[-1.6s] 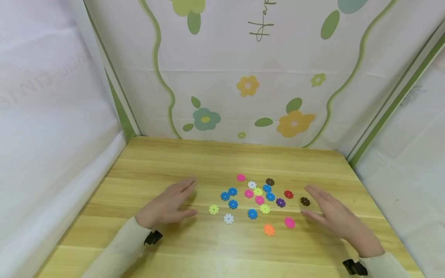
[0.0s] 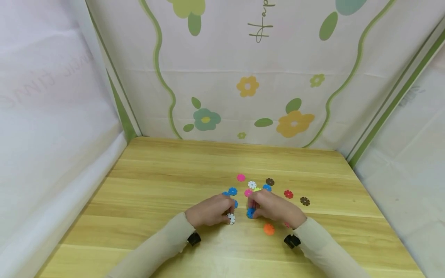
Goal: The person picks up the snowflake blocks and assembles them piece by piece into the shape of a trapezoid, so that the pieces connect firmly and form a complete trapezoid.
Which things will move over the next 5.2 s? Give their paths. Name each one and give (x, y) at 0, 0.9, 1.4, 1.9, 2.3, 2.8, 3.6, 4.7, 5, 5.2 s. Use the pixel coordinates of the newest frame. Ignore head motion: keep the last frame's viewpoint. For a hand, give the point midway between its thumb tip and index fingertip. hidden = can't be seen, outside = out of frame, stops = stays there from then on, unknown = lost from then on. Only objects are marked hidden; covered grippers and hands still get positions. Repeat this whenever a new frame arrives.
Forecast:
white snowflake block: (231, 219) (228, 201) (228, 202) (229, 205) (228, 208) (227, 204) (212, 198) (209, 195) (211, 196) (213, 197)
blue snowflake block: (251, 213) (241, 193) (238, 195) (235, 200) (234, 202) (233, 200) (217, 193) (214, 188) (216, 190) (217, 191)
yellow-green snowflake block: (214, 210) (214, 210) (214, 210) (214, 210) (214, 210) (214, 210) (214, 210) (220, 205) (227, 198) (230, 192)
left hand: (231, 221) (227, 201) (228, 201) (229, 204) (227, 207) (225, 205) (211, 196) (207, 193) (209, 194) (211, 195)
right hand: (250, 216) (243, 196) (240, 197) (237, 202) (235, 203) (235, 201) (223, 202) (221, 206) (229, 198) (232, 194)

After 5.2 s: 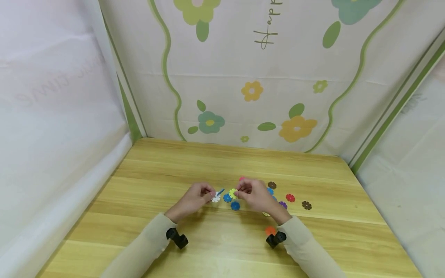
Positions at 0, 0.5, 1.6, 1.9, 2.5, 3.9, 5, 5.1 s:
white snowflake block: (216, 198) (219, 201) (224, 205) (223, 211) (215, 210) (214, 213) (217, 215) (218, 215)
blue snowflake block: (220, 192) (223, 196) (228, 201) (228, 206) (219, 204) (218, 206) (221, 209) (222, 208)
yellow-green snowflake block: (233, 193) (233, 190) (235, 195) (233, 198) (225, 198) (224, 199) (228, 204) (229, 203)
left hand: (214, 196) (218, 199) (225, 200) (231, 200) (223, 199) (222, 201) (226, 203) (226, 204)

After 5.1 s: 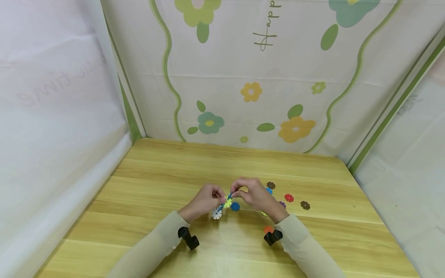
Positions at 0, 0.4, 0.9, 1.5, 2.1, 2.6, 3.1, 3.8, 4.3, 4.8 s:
blue snowflake block: (235, 206) (235, 206) (235, 206) (235, 206) (237, 207) (242, 199) (242, 188) (237, 191) stops
right hand: (230, 197) (234, 192) (234, 202) (231, 208) (235, 209) (241, 198) (242, 187) (236, 189) stops

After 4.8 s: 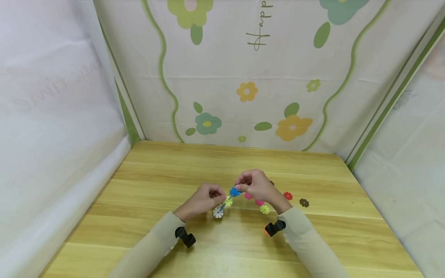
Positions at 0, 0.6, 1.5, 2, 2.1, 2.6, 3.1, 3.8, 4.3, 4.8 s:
white snowflake block: (218, 212) (220, 220) (216, 222) (215, 222) (215, 222) (216, 222) (217, 223) (217, 225) stops
blue snowflake block: (222, 207) (224, 214) (219, 215) (218, 216) (218, 216) (218, 216) (219, 217) stops
yellow-green snowflake block: (228, 202) (228, 206) (221, 207) (220, 208) (220, 208) (220, 208) (221, 209) stops
blue snowflake block: (230, 196) (227, 198) (223, 200) stops
blue snowflake block: (235, 191) (235, 194) (228, 194) stops
left hand: (226, 201) (234, 196) (226, 196) stops

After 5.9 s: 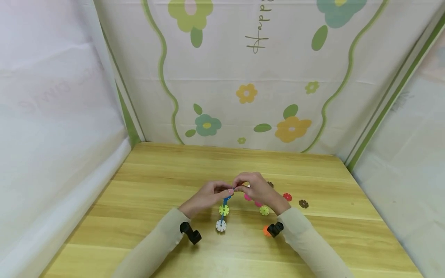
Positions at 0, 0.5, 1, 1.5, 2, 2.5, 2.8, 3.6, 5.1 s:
white snowflake block: (221, 225) (220, 223) (221, 219) (224, 217) (224, 216) (223, 215) (223, 215) (225, 218) (234, 226)
blue snowflake block: (222, 219) (221, 216) (222, 213) (223, 211) (223, 210) (222, 209) (223, 209) (224, 211) (232, 220)
blue snowflake block: (232, 188) (228, 187) (226, 184) (226, 183) (225, 183) (225, 184) (225, 184) (225, 183) (224, 191)
pink snowflake block: (239, 180) (239, 180) (240, 180) (241, 181) (235, 175) (232, 177) (230, 177) (227, 178) (227, 185)
left hand: (234, 191) (230, 190) (228, 187) stops
right hand: (233, 192) (237, 183) (239, 180) (240, 183) (234, 176) (232, 179) (230, 179) (227, 179) (244, 185)

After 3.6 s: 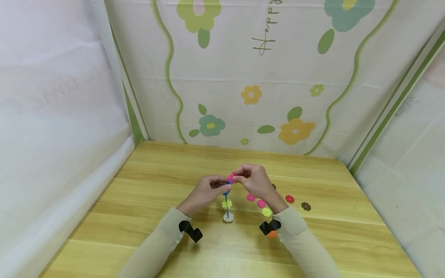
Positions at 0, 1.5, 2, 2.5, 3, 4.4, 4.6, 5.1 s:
white snowflake block: (228, 218) (238, 226) (238, 227) (238, 228) (239, 229) (231, 236) (230, 236) (228, 239)
blue snowflake block: (227, 211) (235, 220) (235, 220) (235, 222) (236, 223) (229, 228) (227, 229) (227, 231)
yellow-green snowflake block: (227, 204) (232, 213) (233, 214) (233, 214) (233, 215) (226, 219) stops
blue snowflake block: (227, 198) (229, 206) (229, 207) (229, 207) (230, 208) (223, 211) stops
blue snowflake block: (226, 193) (225, 199) (226, 200) (226, 200) (226, 200) (221, 203) stops
blue snowflake block: (229, 184) (227, 192) (228, 193) (228, 193) (228, 194) (224, 197) stops
pink snowflake block: (232, 178) (231, 185) (231, 186) (231, 186) (231, 187) (228, 192) stops
pink snowflake block: (251, 198) (251, 198) (251, 197) (249, 193) (246, 183) (231, 185) stops
left hand: (232, 185) (229, 186) (229, 187) (229, 188) (230, 188) (226, 192) stops
right hand: (232, 179) (247, 185) (250, 200) (251, 194) (247, 185) (231, 184) (230, 186) (231, 188)

